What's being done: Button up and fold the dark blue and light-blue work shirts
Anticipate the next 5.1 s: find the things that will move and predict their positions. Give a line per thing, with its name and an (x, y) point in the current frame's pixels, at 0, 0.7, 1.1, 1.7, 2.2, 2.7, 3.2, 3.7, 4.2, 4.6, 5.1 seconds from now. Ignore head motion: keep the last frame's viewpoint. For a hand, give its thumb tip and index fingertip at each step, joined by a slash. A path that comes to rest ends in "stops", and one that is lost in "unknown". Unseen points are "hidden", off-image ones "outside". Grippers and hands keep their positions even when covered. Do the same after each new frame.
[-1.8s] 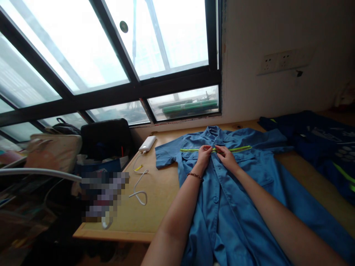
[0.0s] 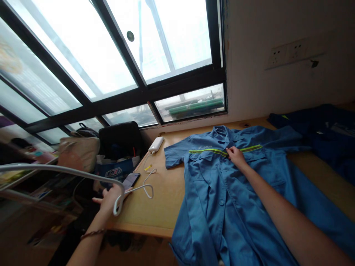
light-blue work shirt: (233, 188) (233, 188) (233, 188) (236, 190) (233, 182) (232, 183) (233, 178) (232, 173) (234, 175) stops
right hand: (227, 149)/(227, 153) (226, 149)/(227, 153) (226, 150)/(227, 152) (228, 171)/(229, 165) (229, 163)/(229, 162) (224, 164)/(225, 160) (228, 158)/(227, 157) (229, 155)/(227, 154) (229, 157)/(226, 155) stops

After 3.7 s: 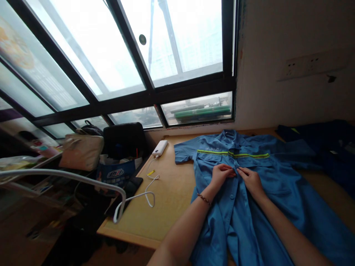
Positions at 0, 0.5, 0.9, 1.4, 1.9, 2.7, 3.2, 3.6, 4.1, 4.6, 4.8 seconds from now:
left hand: (235, 170)/(233, 170) (236, 171)/(235, 170) (234, 171)/(230, 168) (234, 172)/(228, 167) (234, 173)/(229, 167) (233, 174)/(228, 166) (235, 174)/(228, 166) (233, 166)/(230, 160) (230, 171)/(231, 162) (230, 184)/(230, 180) (232, 181)/(228, 180)
right hand: (238, 170)/(235, 168) (238, 173)/(235, 170) (237, 176)/(233, 169) (238, 175)/(234, 170) (237, 173)/(233, 167) (237, 172)/(232, 168) (239, 171)/(235, 166) (232, 191)/(234, 188) (246, 175)/(238, 172) (240, 180)/(235, 176) (238, 180)/(233, 178)

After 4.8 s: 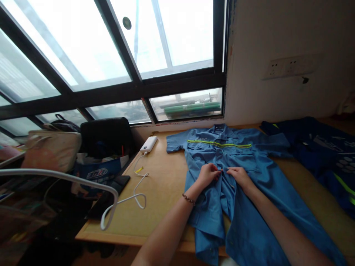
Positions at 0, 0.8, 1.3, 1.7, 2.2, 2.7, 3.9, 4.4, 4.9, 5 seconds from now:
light-blue work shirt: (230, 177) (232, 179) (231, 178) (231, 178) (230, 178) (230, 178) (230, 169) (231, 170) (227, 178) (227, 178)
left hand: (222, 172)/(218, 172) (224, 168)/(222, 169) (224, 168)/(220, 165) (221, 166)/(218, 163) (219, 166)/(216, 162) (220, 167)/(216, 162) (226, 166)/(226, 152) (225, 189)/(225, 184) (226, 178)/(222, 178) (225, 177)/(222, 177)
right hand: (227, 171)/(222, 169) (226, 169)/(224, 169) (225, 172)/(223, 169) (223, 170)/(222, 164) (223, 170)/(221, 163) (223, 171)/(221, 162) (235, 179)/(234, 179) (237, 180)/(237, 178) (236, 177)/(235, 179) (235, 177)/(233, 178)

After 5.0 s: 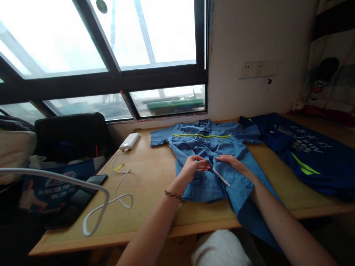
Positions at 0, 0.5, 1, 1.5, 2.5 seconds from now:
right hand: (217, 160)/(216, 161) (216, 158)/(214, 159) (215, 158)/(213, 160) (213, 163)/(211, 162) (213, 164)/(208, 159)

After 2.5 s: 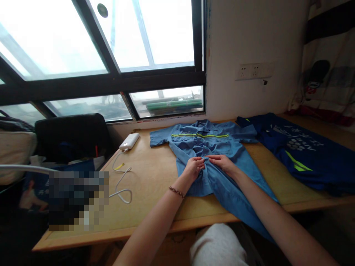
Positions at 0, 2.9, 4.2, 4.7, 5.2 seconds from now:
light-blue work shirt: (209, 160) (206, 153) stops
left hand: (207, 160)/(204, 159) (208, 179)/(207, 174) (207, 156)/(206, 157) (208, 157)/(204, 157) (206, 158)/(201, 153)

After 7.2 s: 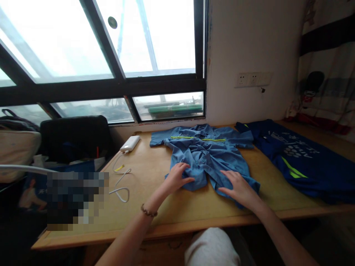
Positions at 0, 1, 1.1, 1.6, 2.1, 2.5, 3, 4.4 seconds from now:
light-blue work shirt: (205, 157) (217, 197) (216, 196) (208, 188) (207, 176) (206, 175) (206, 175) (206, 179)
left hand: (193, 181)/(192, 170) outside/(104, 259) unknown

